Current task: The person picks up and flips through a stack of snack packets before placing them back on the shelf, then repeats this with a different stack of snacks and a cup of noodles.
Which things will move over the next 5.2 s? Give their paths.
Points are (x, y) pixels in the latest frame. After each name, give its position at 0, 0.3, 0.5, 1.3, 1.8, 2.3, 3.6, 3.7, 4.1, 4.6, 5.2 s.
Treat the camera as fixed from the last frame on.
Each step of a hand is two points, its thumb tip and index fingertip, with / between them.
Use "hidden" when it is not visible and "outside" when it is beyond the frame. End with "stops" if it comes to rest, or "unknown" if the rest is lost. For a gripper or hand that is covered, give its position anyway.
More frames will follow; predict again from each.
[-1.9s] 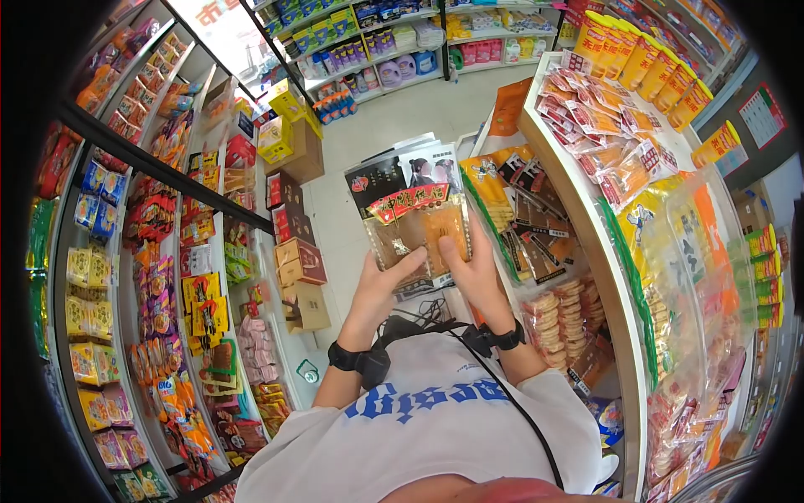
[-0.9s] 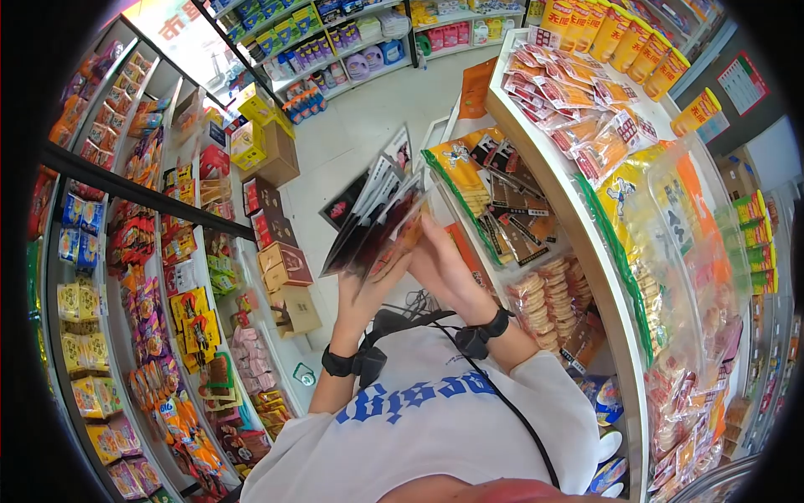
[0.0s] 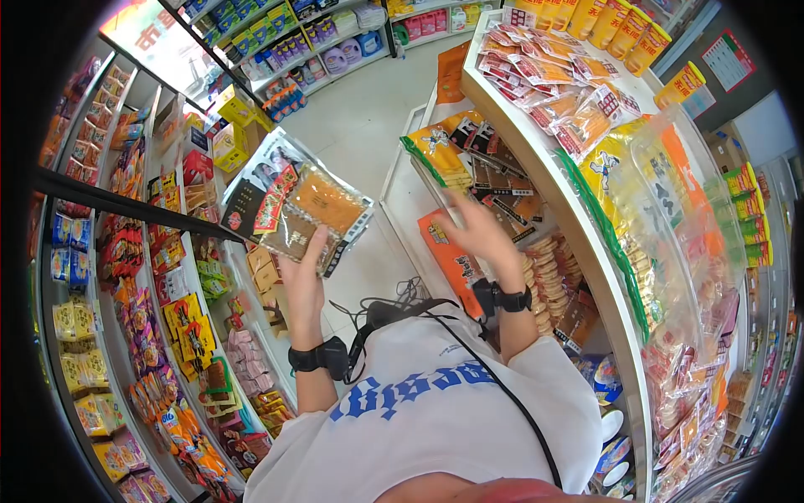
stack of black and brown snack packets: (297, 205) (299, 213) (305, 214) (323, 208) (307, 202) (346, 164) (533, 112) (554, 124) (550, 144) (627, 203) (613, 173)
left hand: (322, 231)/(305, 215) (318, 239)/(304, 222) (322, 238)/(313, 221) (330, 254)/(331, 226) (283, 225)/(310, 215) (321, 179)/(340, 177) (501, 101)/(528, 76) (536, 115)/(551, 86) (569, 134)/(561, 101) (540, 201)/(582, 179) (535, 154)/(570, 149)
right hand: (439, 221)/(447, 192) (493, 225)/(500, 207) (503, 222)/(507, 210) (342, 249)/(323, 208) (294, 249)/(303, 185) (327, 205)/(359, 146) (495, 129)/(556, 130) (516, 150)/(575, 151) (555, 161)/(605, 141) (613, 202)/(659, 253) (551, 190)/(587, 205)

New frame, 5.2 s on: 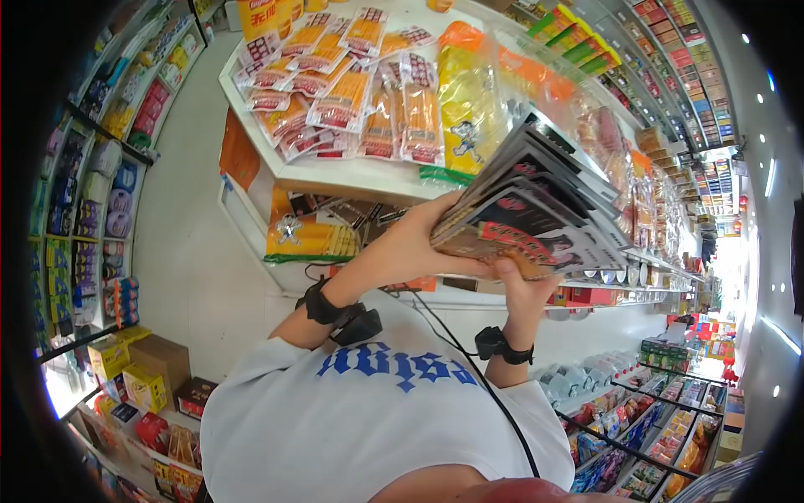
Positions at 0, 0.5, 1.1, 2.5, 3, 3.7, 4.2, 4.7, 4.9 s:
stack of black and brown snack packets: (528, 207) (610, 179) (557, 105) (511, 117) stops
stack of black and brown snack packets: hidden hidden hidden hidden hidden hidden (318, 209) (296, 224) (301, 228)
left hand: (483, 270)/(478, 212) (474, 264)/(478, 213) (382, 235)/(392, 212) (273, 196)/(282, 196) (316, 185)/(307, 184) (317, 183)/(300, 170) (300, 204)/(298, 185) (272, 231)/(269, 209) (274, 241)/(270, 217)
right hand: (492, 259)/(516, 236) (592, 198)/(613, 192) (559, 108)/(572, 102) (601, 199)/(597, 182) (533, 301)/(527, 292) (497, 266)/(492, 256) (496, 278)/(491, 268) (383, 236)/(376, 228) (352, 234)/(348, 208)

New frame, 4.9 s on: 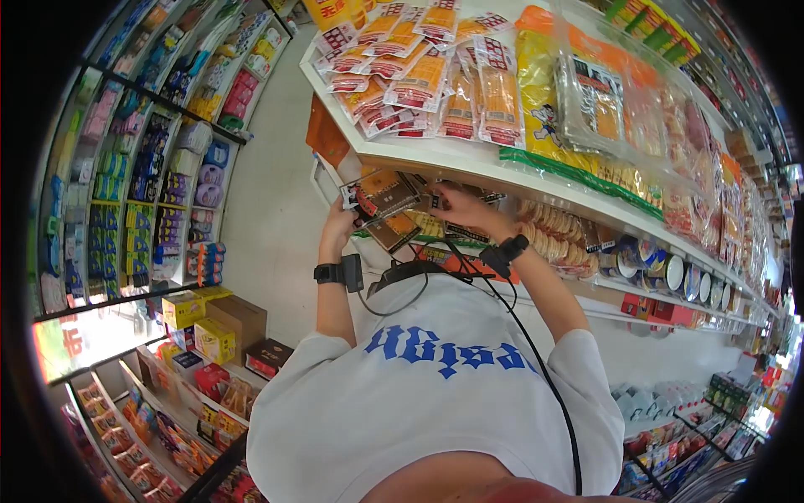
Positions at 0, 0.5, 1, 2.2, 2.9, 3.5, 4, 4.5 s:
stack of black and brown snack packets: (384, 205) (392, 207) (406, 209) (455, 168) (465, 167) (456, 160) (483, 164) (506, 165)
left hand: (358, 215)/(355, 192) (371, 210)/(369, 193) (386, 201)/(389, 179) (414, 140)/(431, 138) (458, 180)/(446, 149) (461, 175)/(444, 141) (472, 185)/(459, 147) (492, 194)/(487, 169)
right hand: (434, 214)/(432, 189) (431, 236)/(427, 221) (429, 207)/(442, 174) (495, 203)/(497, 180) (529, 188)/(529, 169) (477, 206)/(519, 155) (475, 222)/(490, 182) (502, 215)/(528, 168)

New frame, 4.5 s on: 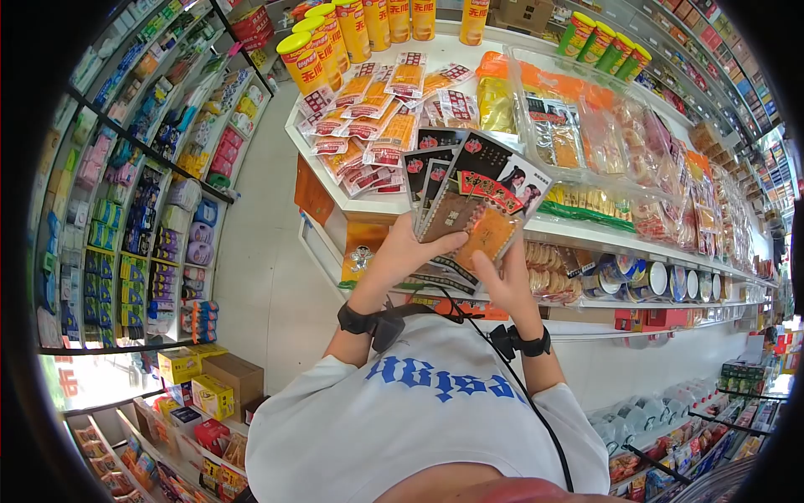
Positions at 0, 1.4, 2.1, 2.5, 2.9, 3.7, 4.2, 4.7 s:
stack of black and brown snack packets: (475, 207) (491, 213) (601, 115) (558, 132) (554, 138) stops
stack of black and brown snack packets: hidden hidden hidden hidden hidden hidden (402, 251) (369, 264)
left hand: (463, 235)/(457, 213) (481, 261)/(479, 229) (414, 282)/(423, 263) (404, 238)/(408, 243) (406, 231)/(399, 237) (403, 213)/(403, 217) (385, 238)/(385, 230) (359, 267)/(352, 252)
right hand: (475, 253)/(494, 208) (495, 263)/(504, 238) (601, 131)/(612, 124) (565, 141)/(585, 111) (582, 136)/(595, 119) (537, 301)/(536, 289) (502, 274)/(500, 268) (441, 245)/(456, 224)

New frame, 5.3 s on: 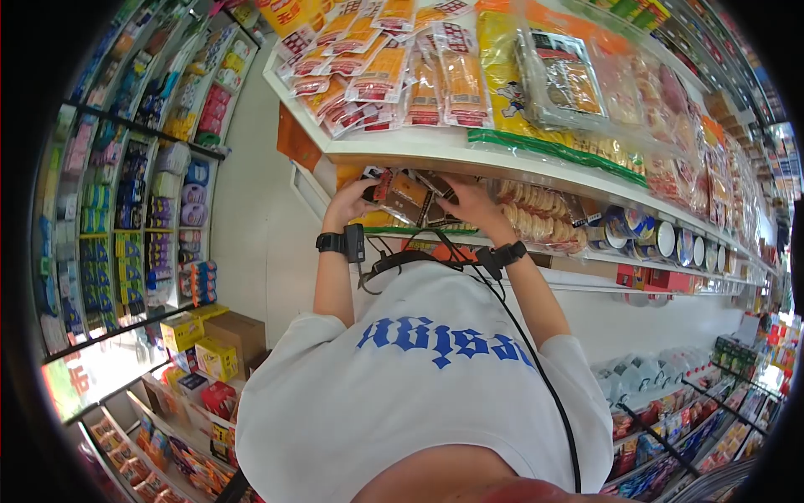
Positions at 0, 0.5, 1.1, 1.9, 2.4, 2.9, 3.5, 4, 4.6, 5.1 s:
stack of black and brown snack packets: (400, 196) (405, 190) (398, 198) (381, 191) (396, 198) (393, 197) (404, 197) (397, 201) (438, 207) (420, 204)
left hand: (377, 179)/(380, 177) (375, 173)/(380, 170) (382, 170)/(389, 164) (372, 183)/(372, 176) (387, 180)/(389, 169) (385, 186)/(385, 178) (386, 178)/(386, 172) (392, 181)/(392, 174) (427, 176)/(427, 167) (413, 179)/(411, 174)
right hand: (441, 199)/(442, 172) (449, 198)/(451, 188) (404, 223)/(399, 212) (444, 180)/(452, 166) (398, 204)/(398, 185) (481, 189)/(486, 176) (426, 190)/(429, 175) (473, 181)/(485, 172) (441, 190)/(472, 166) (562, 199)/(570, 191)

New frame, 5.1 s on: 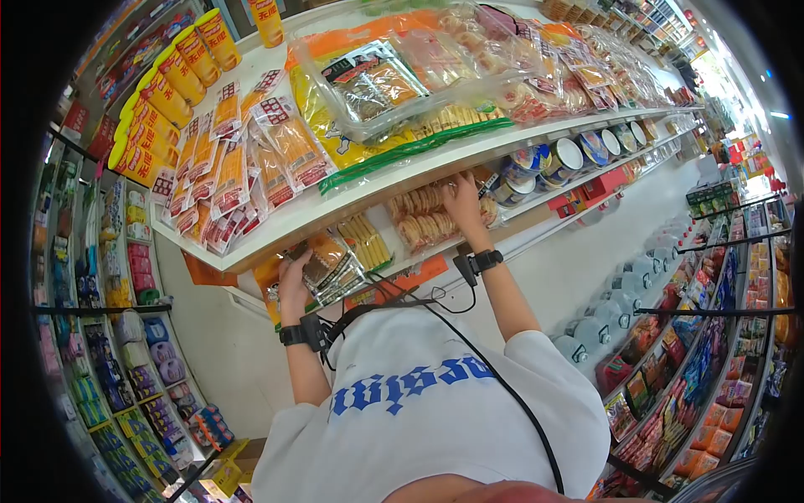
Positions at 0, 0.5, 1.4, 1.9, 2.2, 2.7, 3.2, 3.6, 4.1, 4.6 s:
stack of black and brown snack packets: (327, 265) (334, 264) (315, 282) (339, 317) (396, 314) (458, 298) (445, 264) (450, 275) (529, 270) (478, 376)
single black and brown snack packet: (480, 181) (475, 186) (416, 241) (379, 280) (431, 261) (469, 272) (442, 247) (460, 244) (513, 237) (465, 349)
left hand: (308, 249)/(306, 245) (317, 245)/(313, 237) (310, 281)/(311, 272) (326, 304)/(333, 301) (380, 309)/(389, 301) (441, 296)/(446, 281) (452, 272)/(431, 257) (459, 304)/(429, 270) (462, 331)/(463, 306) (435, 413)/(441, 388)
right hand: (444, 186)/(447, 175) (455, 197)/(457, 187) (411, 239)/(401, 235) (376, 280)/(364, 261) (451, 267)/(461, 230) (511, 307)/(505, 292) (488, 282)/(516, 225) (467, 285)/(462, 267) (519, 293)/(517, 270) (484, 393)/(475, 386)

